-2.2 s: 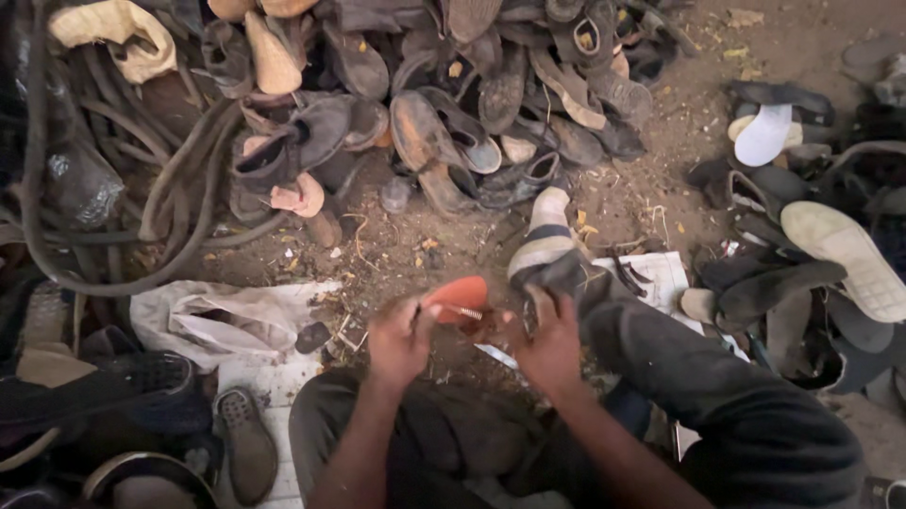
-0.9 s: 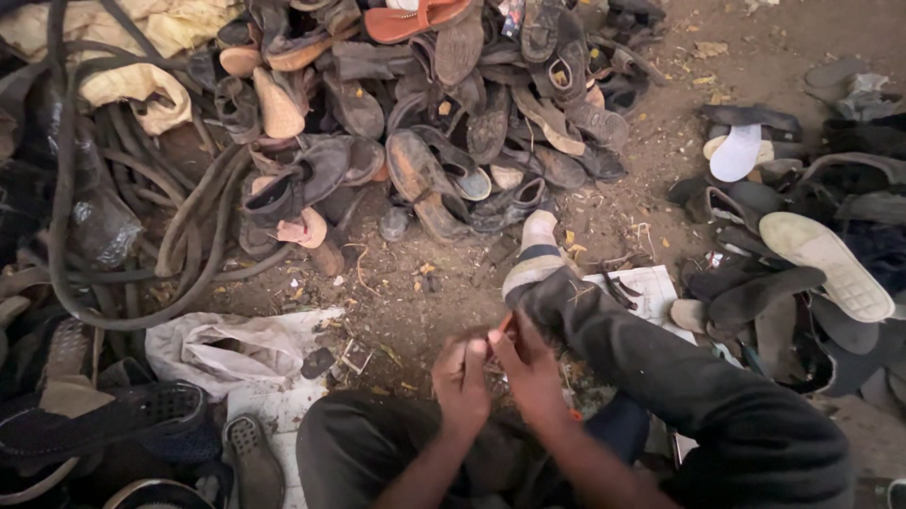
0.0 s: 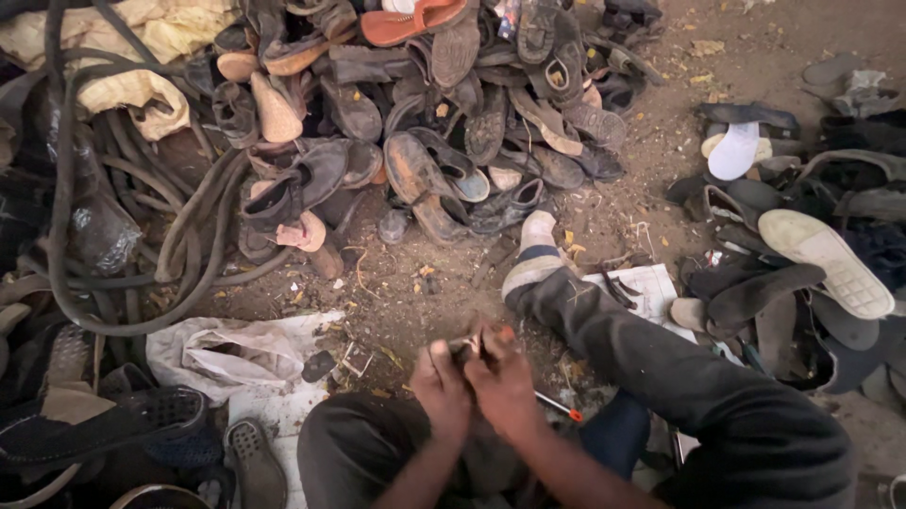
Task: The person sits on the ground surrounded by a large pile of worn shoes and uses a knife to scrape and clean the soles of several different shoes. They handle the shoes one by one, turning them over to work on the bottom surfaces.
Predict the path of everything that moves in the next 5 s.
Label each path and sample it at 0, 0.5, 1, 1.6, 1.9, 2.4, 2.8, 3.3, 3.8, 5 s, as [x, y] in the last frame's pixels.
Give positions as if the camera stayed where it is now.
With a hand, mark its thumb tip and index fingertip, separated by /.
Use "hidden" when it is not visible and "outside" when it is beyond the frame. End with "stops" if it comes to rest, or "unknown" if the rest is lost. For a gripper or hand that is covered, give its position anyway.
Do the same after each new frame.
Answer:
orange shoe sole: [474, 348] [477, 356] [447, 401] [522, 467] [697, 449] hidden hidden hidden hidden hidden
dark insole with tan edge: hidden hidden [408, 351] [392, 350] [346, 310] [168, 402] hidden hidden hidden hidden
knife with orange-trimmed handle: [544, 399] [544, 399] [544, 399] [544, 399] [544, 399] [522, 384] [528, 384] [527, 359] [547, 335] [490, 335]
black shoe: [294, 181] [294, 181] [294, 181] [294, 181] [294, 181] [294, 181] [294, 181] [294, 181] [440, 312] [468, 335]
left hand: [444, 346]/[461, 351] [446, 342]/[454, 358] [376, 342]/[364, 325] [327, 297]/[341, 317] [278, 294]/[278, 303] [336, 390]/[329, 364] [325, 321]/[314, 312] [281, 198]/[258, 189] [427, 350]/[412, 340] [479, 348]/[464, 349]
right hand: [476, 358]/[472, 339] [481, 356]/[480, 357] [462, 429]/[453, 421] [492, 385]/[491, 369] [506, 338]/[510, 324] [549, 398]/[558, 384] [553, 400]/[553, 386] [549, 387]/[547, 366] [548, 365]/[550, 364] [501, 356]/[507, 350]

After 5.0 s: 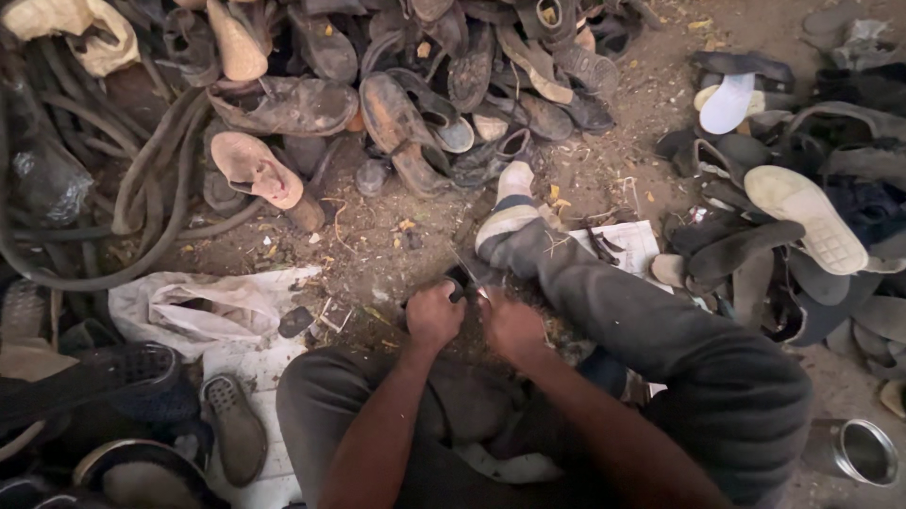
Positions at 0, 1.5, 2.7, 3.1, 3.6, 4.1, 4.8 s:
knife with orange-trimmed handle: [478, 287] [474, 338] [505, 340] [536, 351] [528, 353] [521, 355] [498, 333]
black shoe: [456, 286] [461, 286] [490, 285] [513, 303] [521, 318] [517, 316] [468, 281]
left hand: [467, 299]/[451, 300] [466, 287]/[456, 286] [507, 298]/[492, 314] [520, 299]/[519, 304] [525, 301]/[530, 305] [521, 331]/[524, 321] [481, 275]/[466, 287]
right hand: [488, 307]/[494, 301] [475, 349]/[472, 333] [506, 369]/[504, 363] [534, 377]/[533, 367] [515, 376]/[512, 361] [517, 366]/[517, 366] [490, 343]/[489, 339]

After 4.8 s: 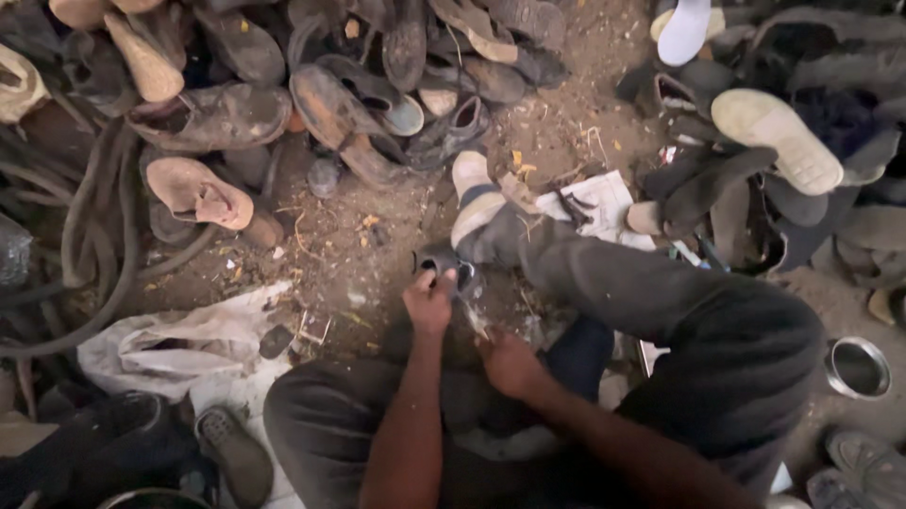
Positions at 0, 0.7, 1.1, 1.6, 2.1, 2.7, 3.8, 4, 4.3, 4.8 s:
knife with orange-trimmed handle: [478, 325] [476, 330] [469, 342] [460, 357] [472, 309] [476, 278] [473, 330] [464, 319] [465, 344] [456, 397]
black shoe: [444, 271] [433, 276] [421, 275] [403, 284] [427, 265] [426, 253] [418, 255] [419, 254] [423, 275] [401, 271]
left hand: [449, 272]/[436, 286] [463, 300]/[442, 296] [440, 289]/[426, 296] [411, 283]/[394, 280] [443, 311]/[432, 300] [458, 281]/[441, 284] [436, 282]/[426, 277] [437, 284]/[429, 276] [431, 294]/[439, 285] [415, 278]/[399, 279]
right hand: [473, 337]/[471, 332] [473, 336]/[474, 333] [462, 339]/[457, 321] [473, 394]/[474, 385] [477, 321]/[485, 316] [479, 289]/[480, 282] [480, 340]/[482, 335] [472, 344]/[475, 343] [474, 372]/[475, 363] [455, 423]/[458, 409]

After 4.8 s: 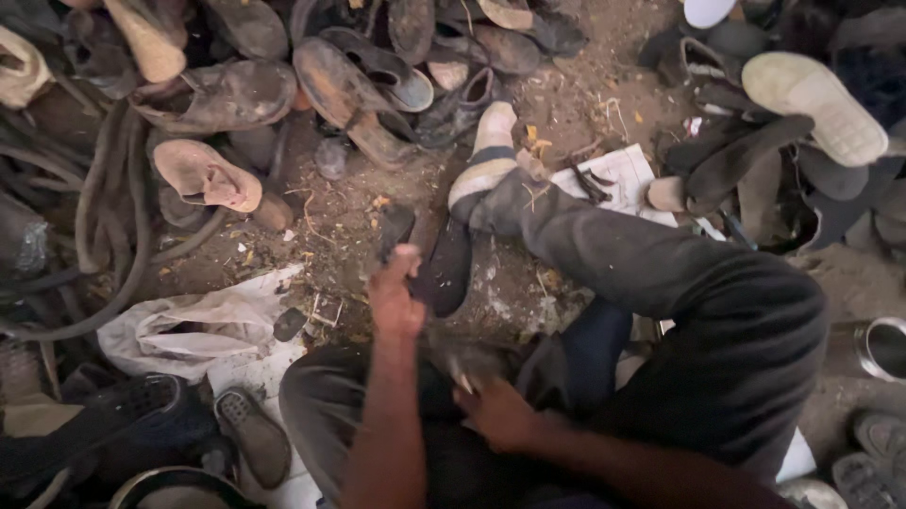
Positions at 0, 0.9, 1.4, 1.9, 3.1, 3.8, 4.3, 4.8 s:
knife with orange-trimmed handle: [462, 379] [453, 300] [444, 342] [473, 308] [448, 308] [506, 271] [474, 298] [480, 292]
black shoe: [408, 252] [405, 263] [261, 325] [401, 262] [856, 23] hidden hidden hidden
black shoe sole: [447, 266] [447, 266] [447, 266] [447, 266] [447, 266] [400, 299] hidden hidden
pink shoe: [207, 175] [207, 175] [207, 175] [207, 175] [207, 175] [207, 175] [207, 175] [327, 219]
left hand: [421, 259]/[405, 260] [420, 272]/[406, 283] [300, 324]/[299, 355] [430, 268]/[405, 263] [700, 168]/[667, 154] [363, 346]/[362, 339] [238, 200]/[195, 205] [331, 261]/[311, 243]
right hand: [460, 404]/[463, 390] [455, 315]/[450, 296] [468, 365]/[457, 340] [482, 326]/[479, 317] [468, 332]/[476, 325] [508, 294]/[509, 266] [476, 315]/[476, 290] [479, 306]/[480, 284]

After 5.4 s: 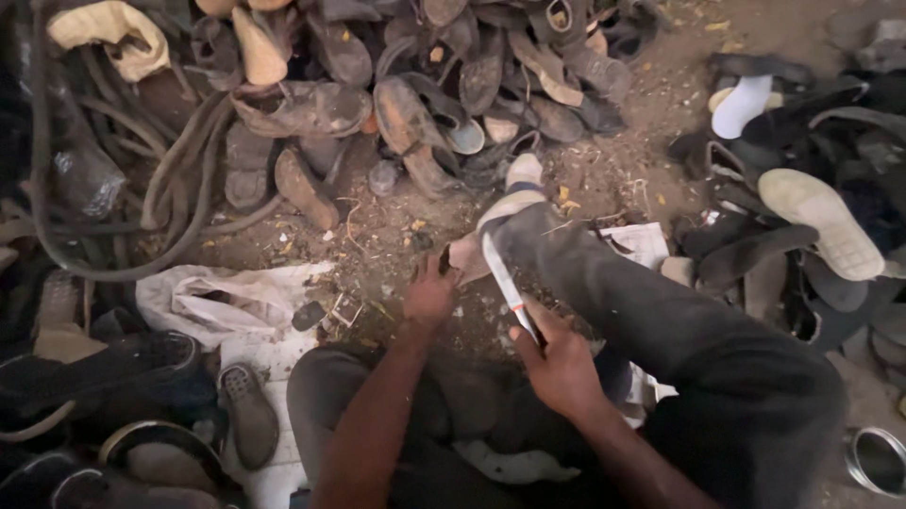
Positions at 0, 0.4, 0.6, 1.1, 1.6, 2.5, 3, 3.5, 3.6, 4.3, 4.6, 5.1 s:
knife with orange-trimmed handle: [512, 297] [501, 304] [479, 297] [473, 308] [496, 322] [451, 287] [473, 320] [476, 324] [477, 331] [477, 349] [495, 340] [516, 343]
pink shoe: [462, 259] [460, 258] [460, 261] [456, 260] [452, 262] [457, 262] [465, 271] [477, 275] [480, 276] [488, 281] [499, 282] [519, 276]
left hand: [457, 280]/[449, 262] [448, 286]/[450, 270] [449, 292]/[454, 278] [450, 299]/[453, 282] [437, 272]/[436, 268] [443, 279]/[442, 273] [450, 282]/[452, 281] [459, 291]/[463, 290] [459, 291]/[463, 291] [481, 309]/[481, 294] [503, 314]/[515, 309] [535, 291]/[536, 286]
right hand: [518, 333]/[525, 302] [506, 329]/[513, 312] [484, 313]/[490, 304] [476, 329]/[476, 311] [499, 360]/[502, 358] [463, 316]/[463, 300] [476, 336]/[480, 332] [476, 355]/[477, 352] [476, 360]/[477, 358] [480, 377]/[475, 380] [495, 356]/[486, 357] [508, 371]/[509, 363]

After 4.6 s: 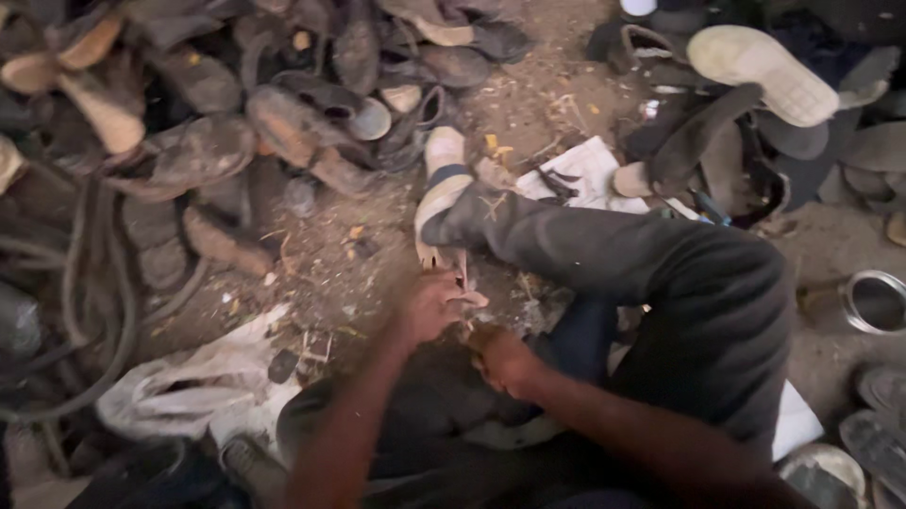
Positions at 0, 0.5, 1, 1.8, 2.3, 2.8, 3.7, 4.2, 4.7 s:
knife with orange-trimmed handle: [469, 328] [491, 322] [491, 325] [503, 327] [505, 303] [464, 287] [446, 288] [468, 298] [493, 308]
pink shoe: [446, 277] [463, 264] [472, 265] [475, 283] [423, 299] [427, 275] [413, 267] [410, 290] [423, 277]
left hand: [463, 307]/[473, 296] [486, 272]/[485, 265] [474, 250]/[477, 253] [467, 304]/[477, 288] [455, 307]/[456, 297] [432, 282]/[430, 278] [422, 278]/[411, 266] [381, 282]/[384, 260] [445, 292]/[432, 281]
right hand: [473, 346]/[466, 348] [492, 353]/[492, 344] [486, 339]/[489, 324] [509, 362]/[496, 342] [519, 334]/[525, 332] [469, 308]/[474, 303] [470, 317]/[477, 323] [481, 368]/[481, 354] [499, 335]/[512, 331]

